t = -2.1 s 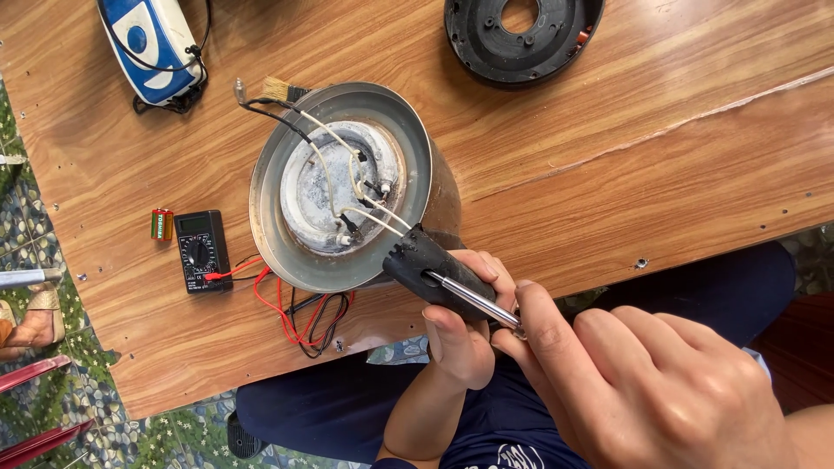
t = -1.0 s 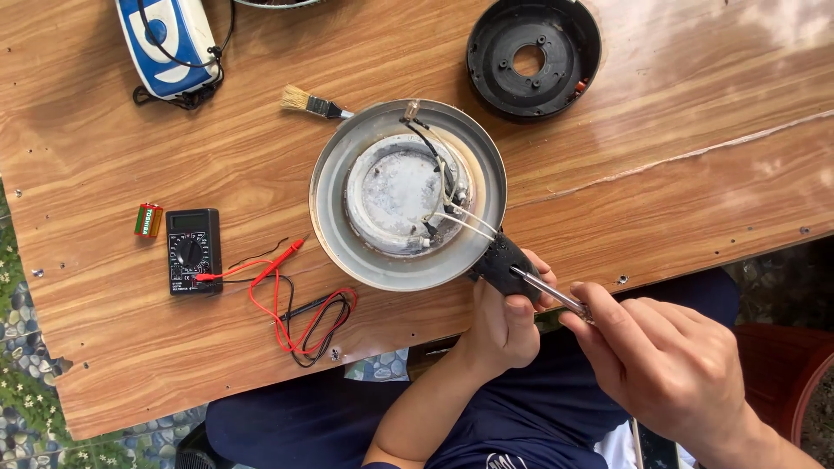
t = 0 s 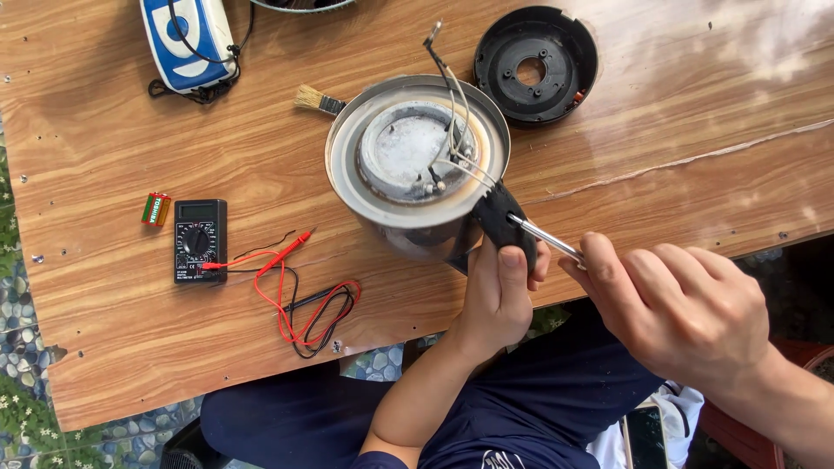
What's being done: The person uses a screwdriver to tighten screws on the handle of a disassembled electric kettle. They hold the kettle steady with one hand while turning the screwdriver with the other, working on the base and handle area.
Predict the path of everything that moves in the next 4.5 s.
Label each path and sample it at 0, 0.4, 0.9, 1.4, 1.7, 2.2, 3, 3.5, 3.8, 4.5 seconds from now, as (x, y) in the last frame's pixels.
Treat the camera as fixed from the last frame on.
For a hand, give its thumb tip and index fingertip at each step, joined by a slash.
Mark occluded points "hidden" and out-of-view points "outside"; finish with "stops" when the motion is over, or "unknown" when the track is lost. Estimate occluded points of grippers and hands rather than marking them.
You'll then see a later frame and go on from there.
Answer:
steel electric kettle with black handle: (422, 172) (419, 168) (416, 167) (403, 169) (408, 166) (399, 165) (392, 169) (395, 169) (391, 171) (385, 171)
clear-handled screwdriver: (582, 259) (590, 236) (587, 226) (573, 212) (561, 192) (568, 177) (548, 191) (547, 181) (538, 171) (534, 191)
left hand: (512, 248)/(538, 266) (513, 234)/(541, 224) (506, 223)/(537, 229) (485, 213)/(523, 220) (473, 197)/(515, 221) (470, 193)/(512, 213) (464, 203)/(507, 215) (457, 200)/(504, 221) (451, 193)/(497, 218) (441, 199)/(494, 219)
right hand: (569, 260)/(591, 241) (576, 245)/(584, 225) (569, 228)/(612, 208) (552, 212)/(601, 203) (590, 179)/(601, 174) (566, 180)/(612, 188) (538, 189)/(614, 216) (597, 151)/(624, 182) (583, 137)/(630, 197) (555, 203)/(575, 204)

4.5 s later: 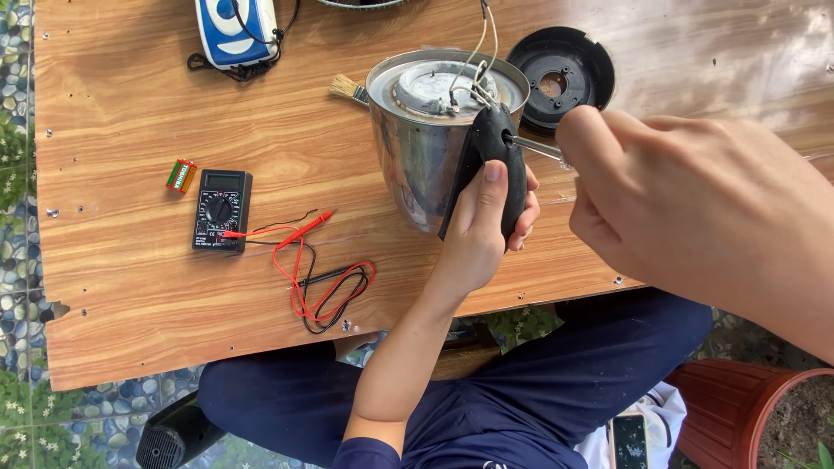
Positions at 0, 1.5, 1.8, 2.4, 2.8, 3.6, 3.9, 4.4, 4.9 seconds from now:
steel electric kettle with black handle: (443, 137) (440, 114) (439, 118) (436, 118) (434, 122) (443, 120) (446, 120) (444, 122) (432, 129)
clear-handled screwdriver: (582, 162) (539, 231) (530, 237) (536, 224) (543, 232) (544, 236) (539, 236) (539, 234) (534, 226)
left hand: (496, 163)/(534, 193) (461, 174)/(505, 213) (464, 176)/(505, 215) (460, 175)/(502, 216) (459, 179)/(501, 219) (468, 178)/(509, 218) (470, 180)/(510, 217) (471, 180)/(510, 219) (469, 183)/(504, 225)
right hand: (599, 173)/(620, 173) (537, 262)/(543, 242) (527, 265)/(530, 252) (550, 267)/(531, 249) (544, 272)/(542, 238) (543, 269)/(548, 247) (541, 270)/(543, 246) (538, 263)/(541, 248) (565, 272)/(537, 248)

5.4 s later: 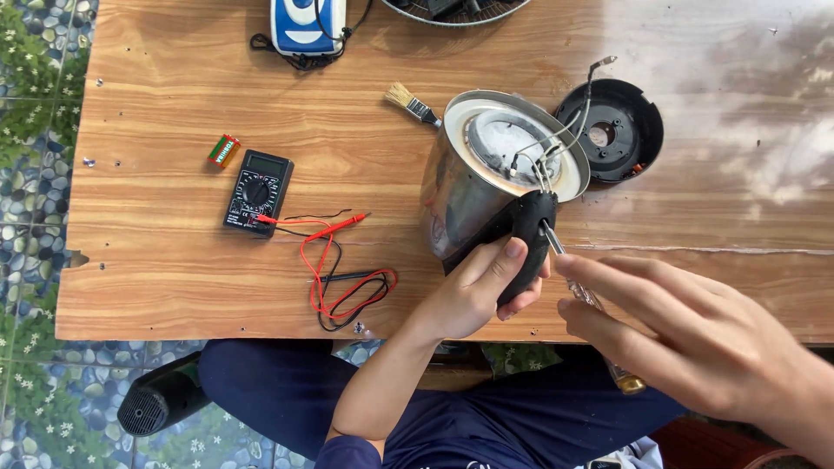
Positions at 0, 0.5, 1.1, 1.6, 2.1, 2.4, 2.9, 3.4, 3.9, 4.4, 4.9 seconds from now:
clear-handled screwdriver: (582, 294) (599, 291) (576, 302) (582, 304) (590, 305) (582, 308) (589, 304) (569, 304) (578, 305) (603, 298) (677, 301)
left hand: (518, 241)/(547, 280) (523, 236)/(551, 276) (514, 236)/(541, 275) (518, 240)/(544, 278) (516, 244)/(541, 280) (516, 245)/(544, 279) (518, 248)/(546, 279) (528, 242)/(535, 290) (525, 245)/(547, 279) (528, 256)/(558, 272) (560, 269)/(580, 267)
right hand: (611, 338)/(575, 308) (625, 334)/(635, 319) (576, 338)/(585, 320) (577, 348)/(596, 319) (584, 344)/(590, 321) (570, 338)/(595, 321) (580, 337)/(600, 317) (558, 336)/(565, 323) (585, 341)/(573, 331) (600, 329)/(617, 312) (713, 335)/(704, 313)

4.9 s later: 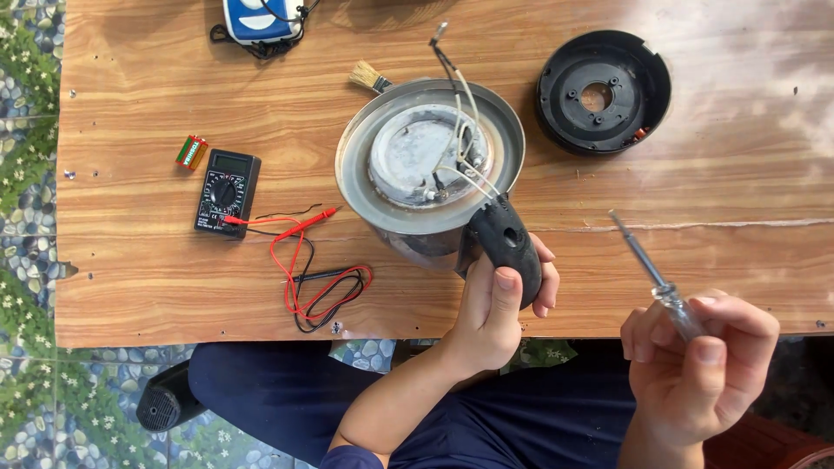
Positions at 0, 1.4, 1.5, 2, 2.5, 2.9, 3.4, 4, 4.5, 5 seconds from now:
steel electric kettle with black handle: (434, 176) (443, 173) (443, 173) (448, 172) (459, 167) (459, 168) (441, 181) (435, 190) (438, 189) (430, 188)
clear-handled screwdriver: (670, 300) (586, 303) (586, 303) (596, 306) (598, 297) (602, 285) (610, 272) (607, 277) (618, 276) (606, 267)
left hand: (509, 272)/(547, 265) (512, 281)/(543, 262) (511, 280)/(544, 261) (517, 280)/(547, 265) (528, 267)/(554, 263) (537, 252)/(561, 271) (530, 265)/(559, 259) (525, 271)/(555, 270) (537, 267)/(559, 264) (523, 263)/(552, 264)
right hand: (712, 344)/(704, 314) (611, 321)/(625, 311) (608, 324)/(619, 318) (605, 316)/(614, 312) (594, 308)/(615, 306) (584, 303)/(635, 296) (609, 278)/(629, 319) (600, 273)/(657, 337) (598, 287)/(670, 314) (592, 266)/(649, 317)

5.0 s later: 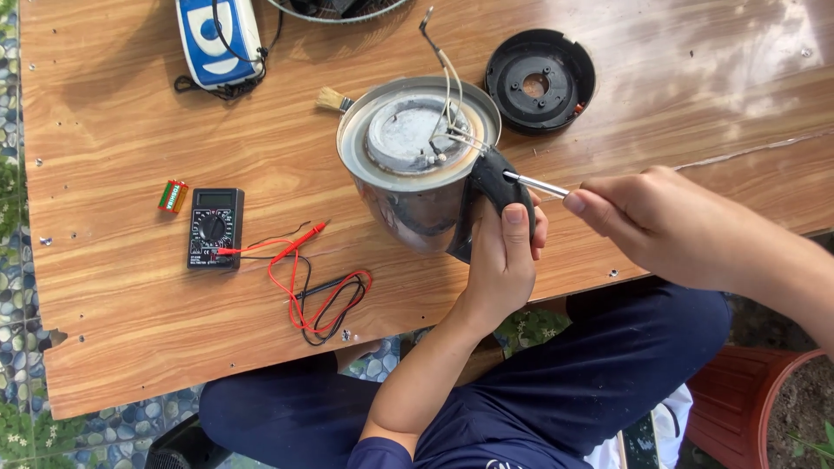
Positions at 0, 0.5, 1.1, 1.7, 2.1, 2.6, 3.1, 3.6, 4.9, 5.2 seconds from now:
steel electric kettle with black handle: (422, 162) (429, 164) (430, 163) (431, 161) (427, 160) (421, 159) (441, 144) (429, 147) stops
clear-handled screwdriver: (581, 201) (594, 206) (585, 197) (586, 203) (575, 195) (561, 201) (560, 215) (543, 227) (556, 219) (558, 208)
left hand: (514, 204)/(537, 208) (529, 202)/(541, 216) (521, 199)/(543, 201) (519, 197)/(542, 205) (511, 201)/(538, 207) (504, 203)/(535, 207) (509, 207)/(540, 222) (477, 227)/(514, 215) (520, 209)/(542, 227) (520, 202)/(545, 226)
right hand: (570, 202)/(625, 234) (577, 194)/(646, 235) (570, 207)/(610, 231) (567, 216)/(599, 223) (558, 192)/(596, 240) (571, 204)/(587, 222) (582, 234)/(589, 242) (552, 244)/(566, 247) (567, 247)/(581, 243) (559, 194)/(587, 217)

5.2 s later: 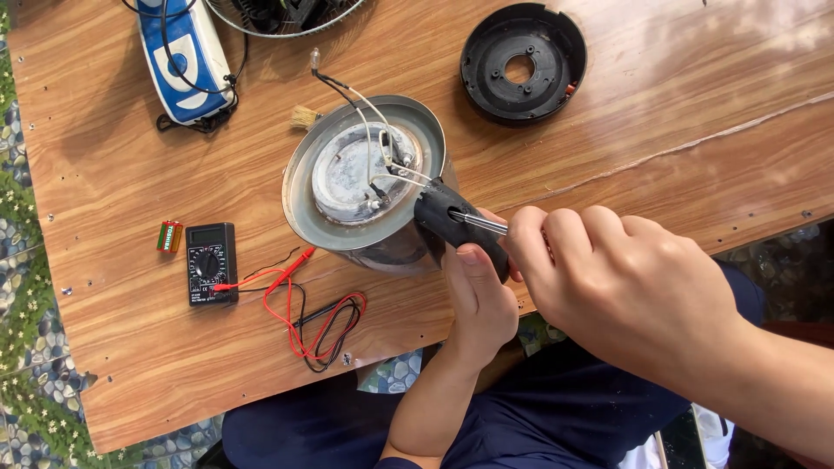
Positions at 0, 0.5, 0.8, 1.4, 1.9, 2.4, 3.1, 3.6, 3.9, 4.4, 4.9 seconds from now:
steel electric kettle with black handle: (374, 186) (390, 182) (386, 184) (389, 185) (406, 194) (403, 204) (409, 193) (400, 199) (404, 203) (411, 199) (405, 202)
clear-handled screwdriver: (528, 237) (526, 243) (518, 252) (518, 247) (567, 216) (573, 218) (578, 216) (572, 199) (569, 215) (569, 226) (562, 218)
left hand: (471, 245)/(517, 256) (464, 257)/(511, 244) (446, 272)/(489, 238) (459, 266)/(502, 237) (522, 234)/(543, 235) (513, 242)/(543, 240) (519, 244)/(546, 229) (508, 229)/(538, 215) (517, 246)/(546, 228) (531, 248)/(544, 238) (521, 249)/(544, 237)
right hand: (526, 221)/(562, 244) (527, 263)/(568, 275) (526, 282)/(554, 278) (526, 280)/(556, 275) (557, 223)/(586, 251) (552, 237)/(603, 240) (569, 233)/(611, 236) (555, 216)/(600, 216) (547, 219)/(621, 245) (565, 244)/(595, 242) (534, 219)/(591, 260)

